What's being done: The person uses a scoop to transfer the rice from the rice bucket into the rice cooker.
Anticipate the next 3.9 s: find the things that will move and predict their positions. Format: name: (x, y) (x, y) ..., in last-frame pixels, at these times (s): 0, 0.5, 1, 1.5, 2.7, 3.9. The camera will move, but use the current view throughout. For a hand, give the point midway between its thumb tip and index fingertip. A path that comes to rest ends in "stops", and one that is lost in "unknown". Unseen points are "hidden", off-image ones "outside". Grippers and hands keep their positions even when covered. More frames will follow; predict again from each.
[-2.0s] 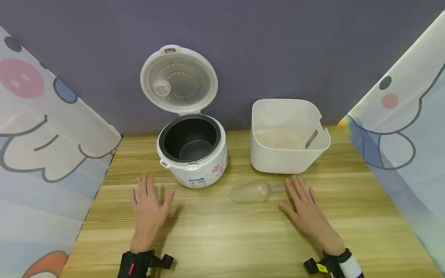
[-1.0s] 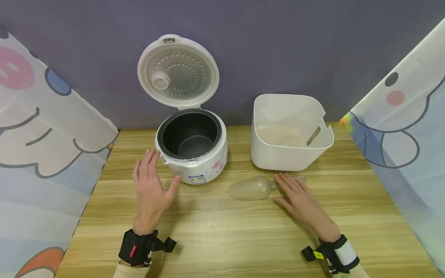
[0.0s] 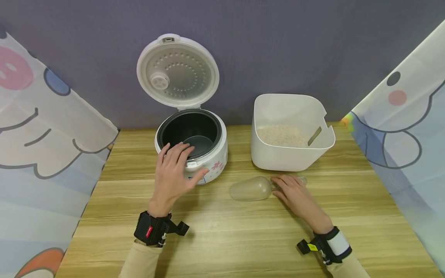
clear plastic scoop: (259, 188) (259, 187) (263, 182) (278, 160) (309, 111) (299, 123)
right hand: (274, 188) (273, 188) (277, 185) (292, 171) (328, 119) (315, 106)

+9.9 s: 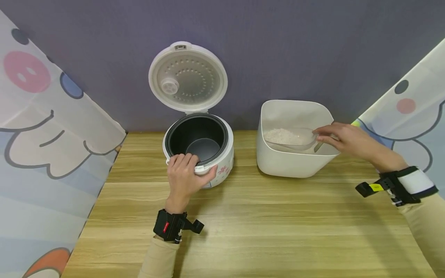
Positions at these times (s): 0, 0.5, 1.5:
clear plastic scoop: (300, 138) (303, 135) (261, 124)
right hand: (321, 136) (325, 134) (280, 118)

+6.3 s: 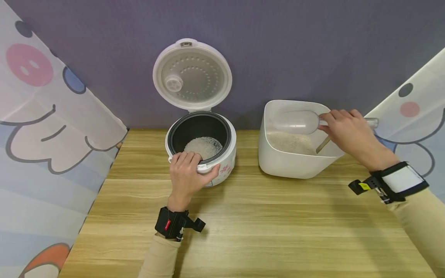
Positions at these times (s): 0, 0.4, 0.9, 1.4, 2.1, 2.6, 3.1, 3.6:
clear plastic scoop: (305, 122) (307, 128) (302, 134) (297, 139) (294, 141) (293, 142) stops
right hand: (325, 121) (328, 125) (320, 128) (311, 137) (310, 143) (307, 145) (304, 147) (302, 146)

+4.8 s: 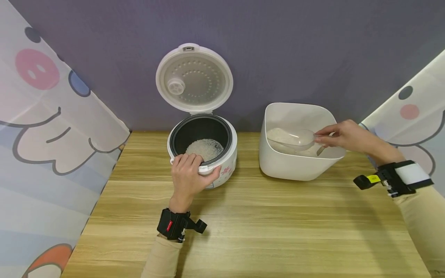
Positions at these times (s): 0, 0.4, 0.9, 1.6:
clear plastic scoop: (300, 139) (303, 135) (294, 124) (248, 115)
right hand: (321, 139) (325, 137) (318, 125) (266, 114)

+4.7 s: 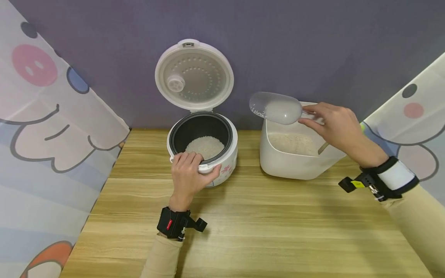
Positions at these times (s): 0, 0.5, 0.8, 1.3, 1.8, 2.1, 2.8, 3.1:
clear plastic scoop: (285, 110) (312, 119) (315, 124) (315, 126) (311, 132) (308, 134) (310, 138) (311, 140)
right hand: (304, 114) (333, 125) (335, 127) (335, 125) (327, 124) (324, 126) (328, 131) (329, 136)

